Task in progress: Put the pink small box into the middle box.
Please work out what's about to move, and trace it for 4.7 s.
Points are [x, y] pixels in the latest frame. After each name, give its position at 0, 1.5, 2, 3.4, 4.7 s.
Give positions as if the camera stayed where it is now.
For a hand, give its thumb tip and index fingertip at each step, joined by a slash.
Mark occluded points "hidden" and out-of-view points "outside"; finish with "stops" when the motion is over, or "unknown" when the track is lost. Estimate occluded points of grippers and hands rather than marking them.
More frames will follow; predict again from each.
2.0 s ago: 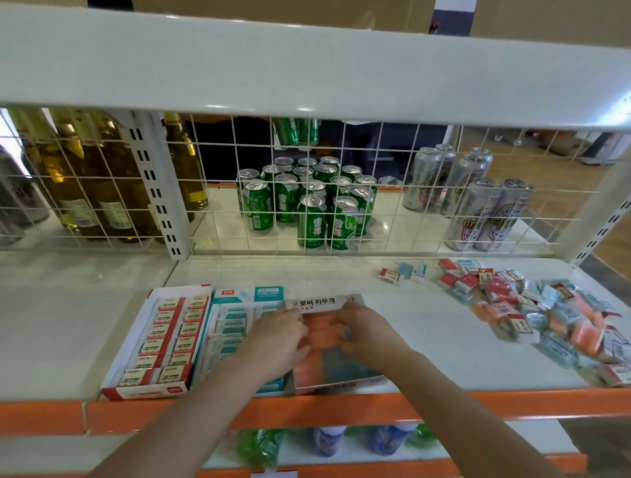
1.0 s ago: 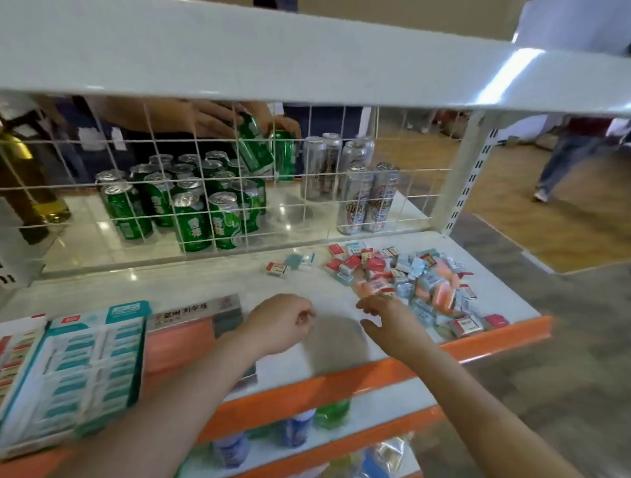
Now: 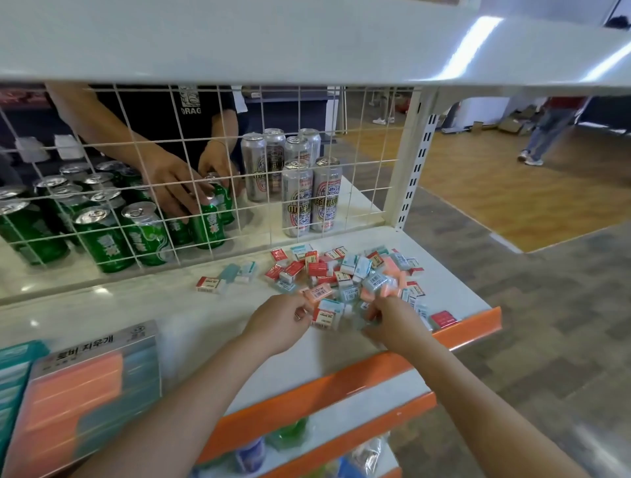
translucent blue eraser: hidden [323, 345] [294, 334] [289, 341] [270, 352]
translucent blue eraser: hidden [357, 320] [347, 341] [341, 341] [324, 335]
left hand: [309, 312]/[314, 309] [320, 338]/[329, 330] [298, 336]/[300, 316] [289, 346]/[300, 326] [263, 355]/[274, 332]
right hand: [368, 322]/[370, 321] [367, 318]/[364, 310] [364, 326]/[354, 319] [341, 335]/[333, 329] [340, 331]/[332, 321]

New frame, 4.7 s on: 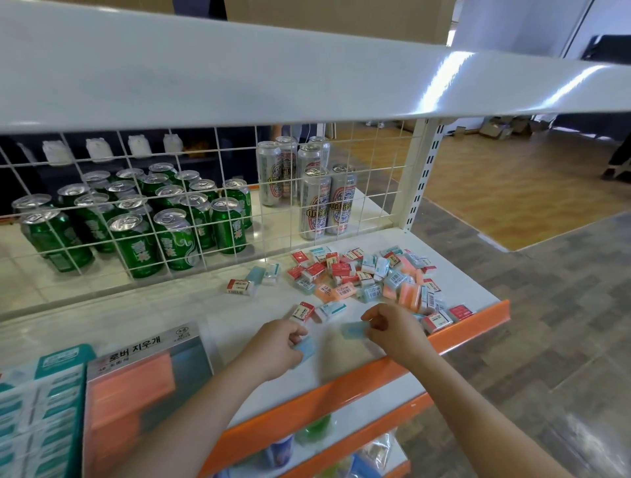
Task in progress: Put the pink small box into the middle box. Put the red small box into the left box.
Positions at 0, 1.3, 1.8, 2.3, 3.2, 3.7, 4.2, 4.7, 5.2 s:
translucent blue eraser: [305, 348] [195, 363] [110, 394] [103, 397] [158, 380] [184, 372] [193, 368] hidden hidden
translucent blue eraser: [355, 330] [241, 345] [192, 351] [187, 354] [193, 351] [193, 351] [193, 351] hidden hidden
left hand: [300, 351]/[306, 330] [184, 366]/[194, 350] [95, 398]/[110, 369] [88, 396]/[101, 373] [174, 363]/[174, 352] [175, 379]/[173, 345] [186, 347]/[189, 333] [256, 316]/[250, 295] [251, 301]/[243, 278]
right hand: [370, 326]/[361, 317] [262, 339]/[248, 334] [213, 339]/[201, 334] [202, 337]/[196, 331] [211, 345]/[204, 333] [202, 367]/[198, 348] [239, 337]/[236, 322] [310, 315]/[297, 304] [298, 309]/[295, 301]

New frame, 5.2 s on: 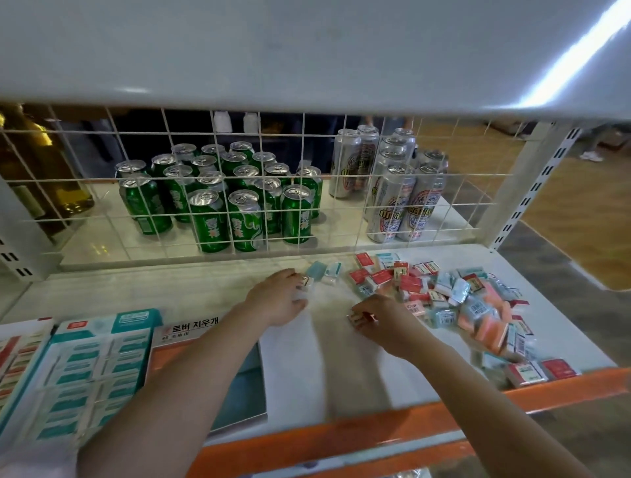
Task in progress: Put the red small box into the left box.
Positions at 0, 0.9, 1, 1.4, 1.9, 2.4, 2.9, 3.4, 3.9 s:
red and white eraser: [303, 283] [313, 324] [314, 323] [312, 334] [312, 312] [312, 347] [288, 366] [130, 371] outside
red and white eraser: [359, 318] [366, 343] [365, 343] [367, 351] [366, 329] [352, 352] [336, 369] [195, 365] [13, 399]
left hand: [308, 298]/[304, 271] [317, 319]/[319, 291] [319, 323]/[321, 298] [315, 331]/[316, 307] [301, 313]/[304, 301] [292, 352]/[299, 338] [272, 367]/[276, 356] [116, 369]/[117, 354] outside
right hand: [357, 319]/[354, 309] [360, 341]/[384, 361] [357, 341]/[378, 359] [370, 354]/[375, 339] [383, 334]/[372, 316] [370, 350]/[357, 337] [355, 367]/[342, 349] [215, 364]/[206, 348] [28, 390]/[28, 373]

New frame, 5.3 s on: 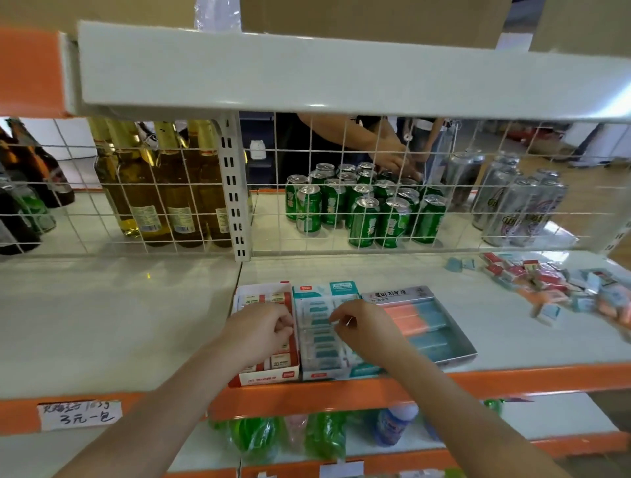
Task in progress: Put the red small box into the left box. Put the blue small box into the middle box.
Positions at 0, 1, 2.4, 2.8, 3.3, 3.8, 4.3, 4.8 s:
teal and white eraser: [548, 313] [548, 313] [549, 310] [524, 305] [500, 299] [503, 311] [504, 313] [507, 308]
teal and white eraser: hidden hidden [605, 284] [585, 277] [572, 292] [564, 317] [557, 313] [552, 308]
left hand: [296, 324]/[298, 322] [527, 330]/[516, 312] [552, 313]/[548, 306] [527, 307]/[520, 303] [496, 294]/[497, 295] [502, 308]/[493, 298] [500, 311]/[492, 304] [492, 302]/[497, 299]
right hand: [337, 319]/[326, 313] [605, 345]/[584, 332] [603, 284]/[599, 268] [592, 284]/[586, 272] [574, 284]/[573, 282] [569, 323]/[560, 314] [567, 316]/[561, 316] [572, 309]/[558, 298]

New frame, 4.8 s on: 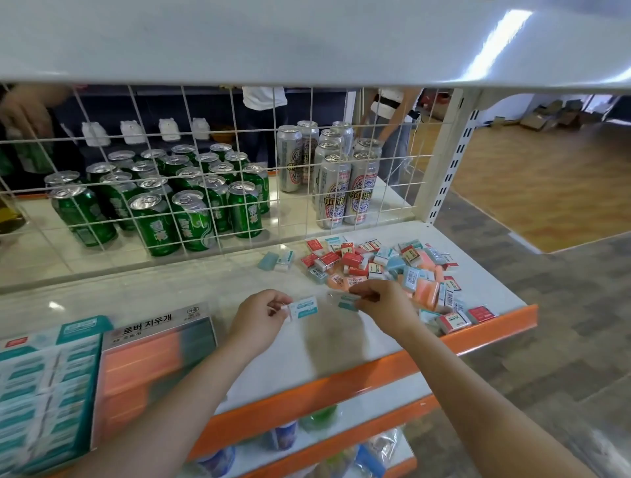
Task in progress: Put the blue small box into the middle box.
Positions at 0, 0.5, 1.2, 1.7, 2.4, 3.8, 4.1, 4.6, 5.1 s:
teal and white eraser: [303, 309] [276, 316] [157, 351] [8, 394] outside hidden hidden hidden hidden
teal and white eraser: [344, 301] [322, 310] [230, 328] [128, 352] [54, 398] hidden hidden hidden hidden
left hand: [283, 306]/[290, 301] [257, 312]/[269, 305] [134, 346]/[156, 330] outside/[18, 361] outside/[11, 376] [151, 347]/[163, 332] [249, 318]/[255, 305] [314, 279]/[310, 273] [325, 263]/[318, 264]
right hand: [359, 300]/[351, 288] [341, 306]/[326, 296] [249, 320]/[233, 313] [154, 340]/[138, 336] [59, 377]/[64, 368] [222, 326]/[217, 314] [317, 313]/[311, 299] [374, 269]/[371, 253] [363, 261]/[362, 267]

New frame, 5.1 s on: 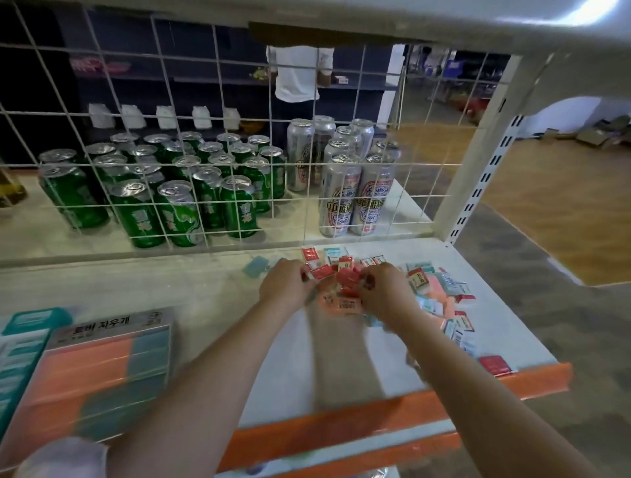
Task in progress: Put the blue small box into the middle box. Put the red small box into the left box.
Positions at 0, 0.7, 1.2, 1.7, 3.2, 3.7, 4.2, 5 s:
red and white eraser: [319, 272] [281, 302] [264, 337] [264, 334] [247, 344] [226, 358] [83, 363] outside
red and white eraser: [349, 278] [326, 306] [310, 342] [313, 335] [298, 338] [279, 345] [151, 347] outside
left hand: [317, 277]/[309, 278] [269, 297]/[270, 290] [258, 335]/[262, 324] [260, 337]/[263, 320] [230, 345]/[241, 329] [214, 355]/[218, 346] [74, 362]/[79, 344] outside
right hand: [359, 280]/[358, 287] [337, 312]/[338, 296] [322, 347]/[324, 339] [303, 340]/[310, 328] [310, 343]/[308, 328] [293, 347]/[291, 332] [169, 346]/[165, 334] outside

